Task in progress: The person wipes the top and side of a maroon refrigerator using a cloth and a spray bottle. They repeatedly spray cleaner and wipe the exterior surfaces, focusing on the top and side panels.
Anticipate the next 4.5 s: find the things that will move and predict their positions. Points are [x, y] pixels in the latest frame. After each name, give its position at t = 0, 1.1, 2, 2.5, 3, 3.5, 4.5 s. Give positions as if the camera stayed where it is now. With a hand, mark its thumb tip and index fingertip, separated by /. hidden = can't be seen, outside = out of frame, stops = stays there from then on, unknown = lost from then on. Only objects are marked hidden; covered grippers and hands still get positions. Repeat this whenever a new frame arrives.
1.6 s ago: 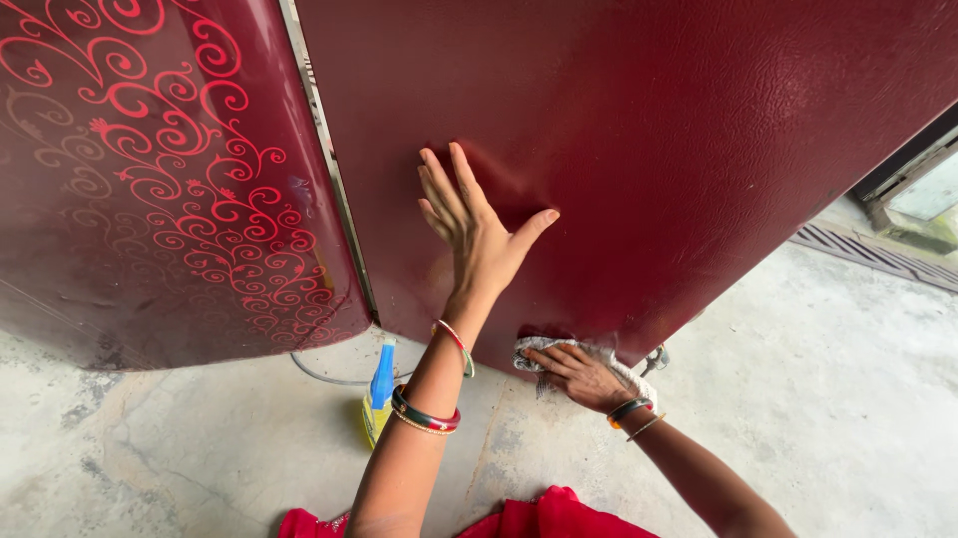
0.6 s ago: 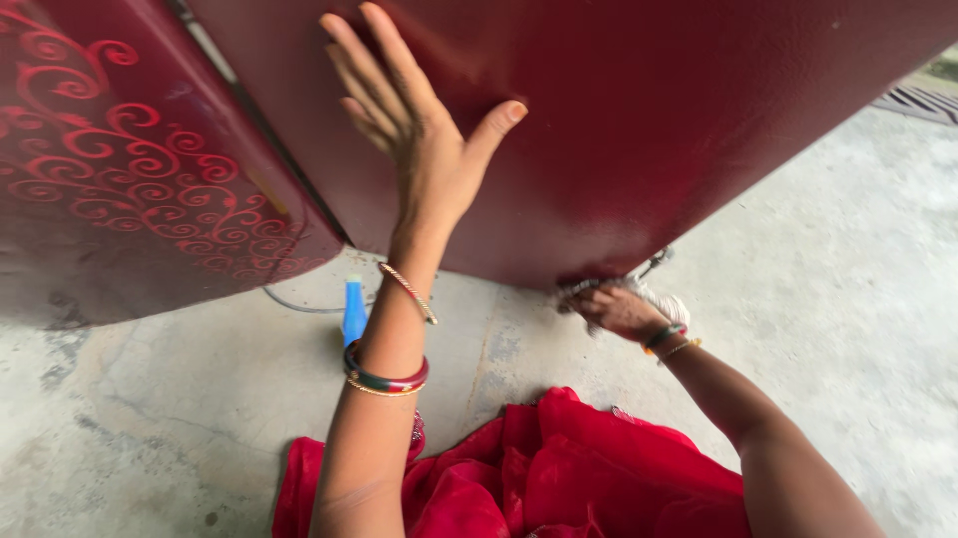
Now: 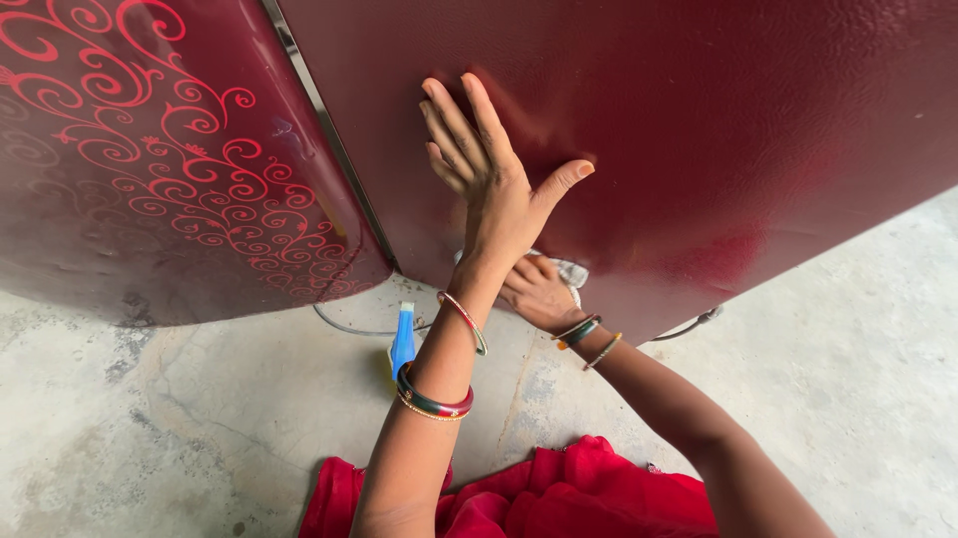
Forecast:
grey-white striped cloth: [548, 271] [697, 224] [715, 237] [452, 207] [545, 276] [550, 254] [492, 291]
left hand: [590, 165]/[463, 81] [427, 185]/[315, 119] [374, 169]/[341, 138] [306, 175]/[344, 148] [302, 177]/[343, 150] [303, 175]/[350, 152] [302, 169]/[342, 142]
right hand: [511, 294]/[490, 279] [653, 231]/[679, 208] [674, 276]/[725, 227] [420, 236]/[398, 218] [537, 301]/[513, 292] [525, 283]/[507, 272] [453, 305]/[437, 288]

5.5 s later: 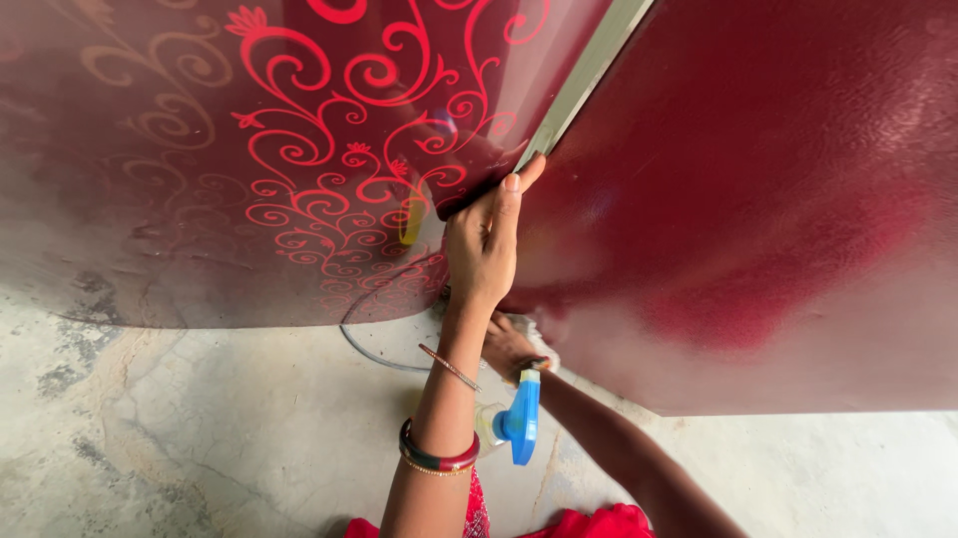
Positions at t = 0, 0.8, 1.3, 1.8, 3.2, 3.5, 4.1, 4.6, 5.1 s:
grey-white striped cloth: [524, 332] [798, 337] [756, 346] outside [616, 419] [602, 426] [674, 272] [578, 381] [478, 326]
left hand: [508, 179]/[533, 158] [463, 169]/[480, 155] [698, 232]/[684, 179] [903, 378]/[957, 325] [591, 430]/[584, 407] [593, 411]/[590, 400] [727, 307]/[659, 272] [527, 340]/[545, 320] [449, 291]/[447, 273]
right hand: [481, 348]/[464, 329] [772, 358]/[782, 340] [724, 349]/[717, 343] [910, 345]/[955, 342] [643, 403]/[618, 406] [688, 414]/[674, 393] [863, 368]/[926, 361] [846, 353]/[903, 355] [833, 361]/[877, 365]

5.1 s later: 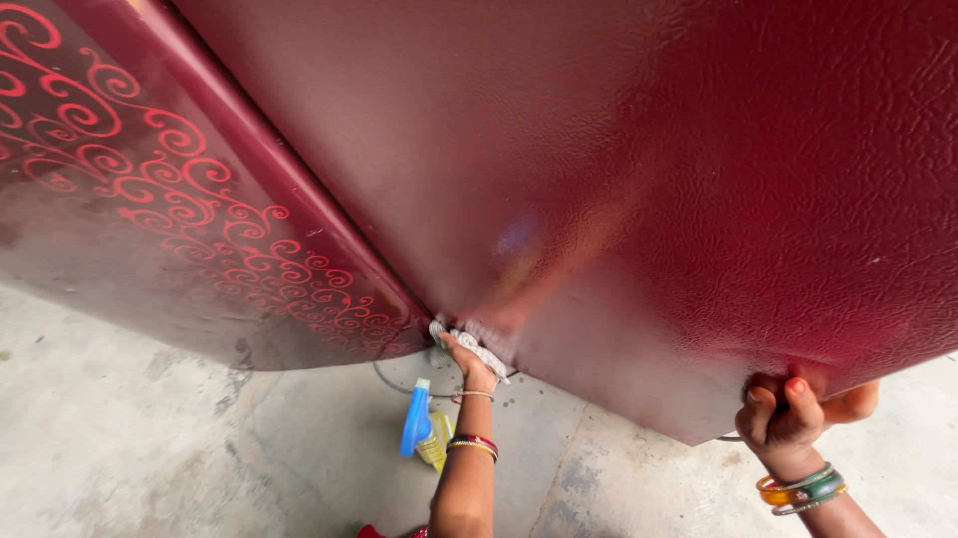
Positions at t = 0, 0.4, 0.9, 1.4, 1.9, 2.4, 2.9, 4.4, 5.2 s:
grey-white striped cloth: [472, 348] [609, 423] [568, 321] [639, 413] [671, 466] [849, 351] [622, 446] [906, 235] [648, 379]
left hand: [432, 322]/[451, 306] [549, 375]/[558, 377] [636, 354]/[574, 315] [637, 444]/[659, 424] [666, 442]/[672, 419] [810, 487]/[785, 390] [638, 325]/[665, 279] [539, 228]/[429, 166] [532, 238]/[428, 175]
right hand: [774, 376]/[792, 380] [760, 379]/[777, 379] [731, 411]/[756, 383] [741, 438]/[766, 405] [671, 484]/[653, 456] [916, 268]/outside [628, 467]/[730, 299] [866, 326]/[869, 281] [636, 394]/[613, 383]

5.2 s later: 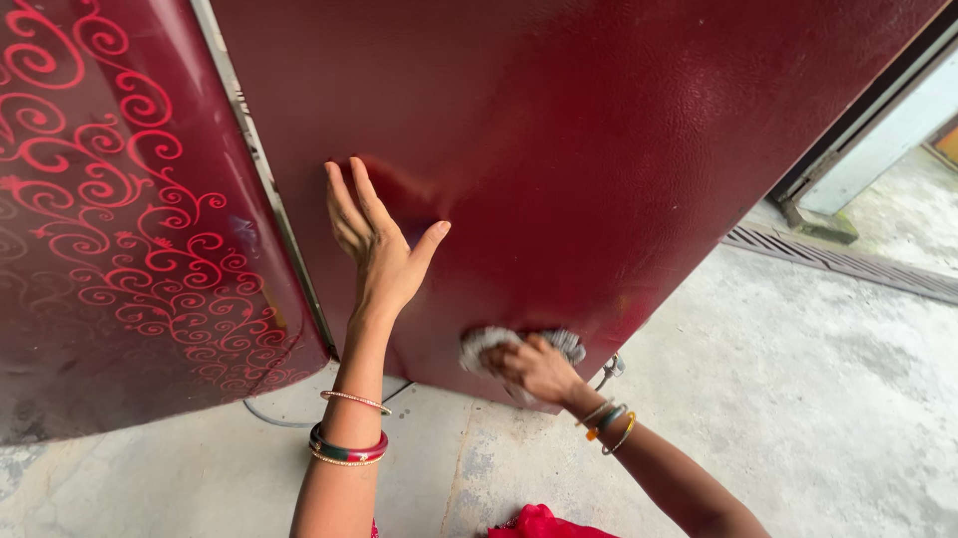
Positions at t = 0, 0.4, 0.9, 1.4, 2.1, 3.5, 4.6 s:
grey-white striped cloth: [518, 356] [645, 202] [449, 349] [670, 222] [409, 307] [533, 360] [432, 328]
left hand: [444, 223]/[349, 162] [356, 219]/[290, 164] [345, 222]/[287, 169] [306, 215]/[278, 182] [284, 220]/[280, 187] [268, 230]/[282, 195] [282, 239]/[284, 194]
right hand: [510, 371]/[491, 365] [629, 229]/[627, 200] [445, 365]/[420, 357] [650, 251]/[662, 217] [408, 326]/[393, 307] [542, 352]/[518, 331] [398, 349]/[381, 333]

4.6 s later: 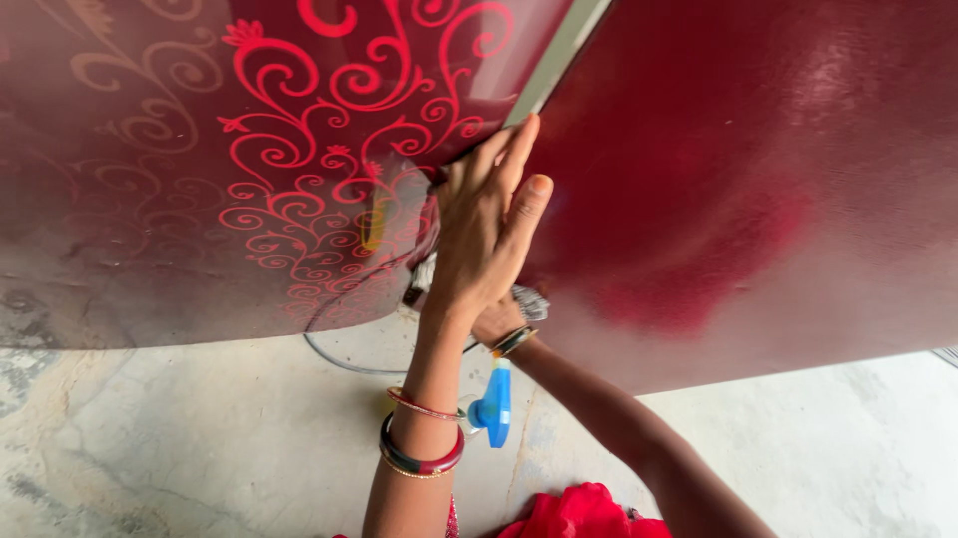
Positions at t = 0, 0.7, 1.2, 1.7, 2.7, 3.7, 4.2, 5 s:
grey-white striped cloth: [509, 299] [608, 381] [806, 282] [632, 331] [670, 332] [785, 324] [824, 357] outside
left hand: [545, 182]/[528, 118] [543, 165]/[535, 111] [600, 155]/[554, 82] [733, 219]/[690, 127] [705, 206]/[662, 139] [723, 212]/[698, 143] [715, 209]/[685, 140] [712, 215]/[678, 147]
right hand: [464, 313]/[451, 292] [593, 396]/[565, 377] [756, 320]/[769, 308] [624, 347]/[615, 325] [661, 357]/[667, 332] [781, 330]/[768, 309] [840, 341]/[815, 317] outside

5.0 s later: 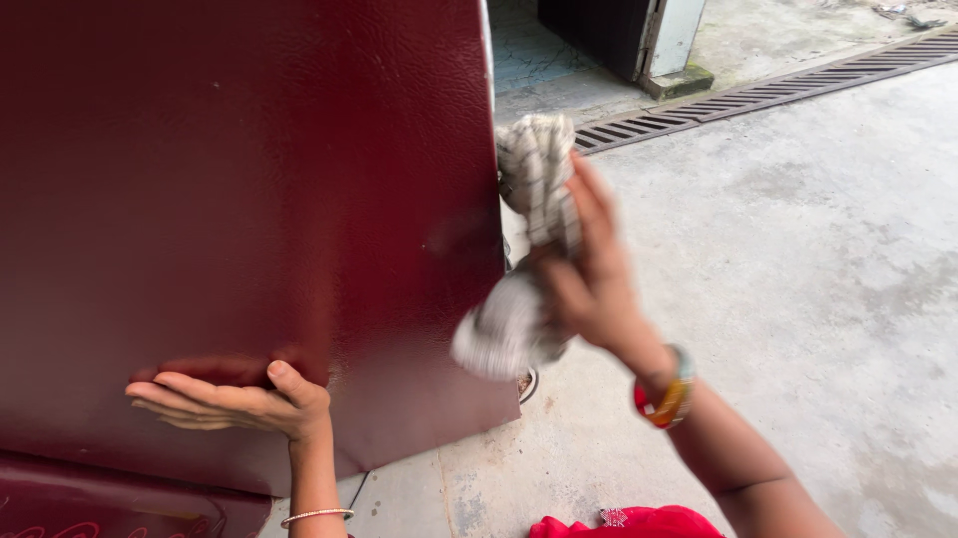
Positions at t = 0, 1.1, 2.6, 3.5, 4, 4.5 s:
grey-white striped cloth: [527, 247] [461, 363] [447, 264] [447, 372] [447, 270] [466, 357]
left hand: [271, 363]/[159, 374] [286, 348]/[178, 357] [192, 371]/[65, 395] [217, 361]/[82, 366] [220, 366]/[82, 377] [238, 374]/[87, 367]
right hand: [538, 260]/[555, 185] [464, 396]/[441, 378] [415, 324]/[426, 282] [451, 405]/[423, 384] [438, 309]/[445, 272] [477, 388]/[446, 373]

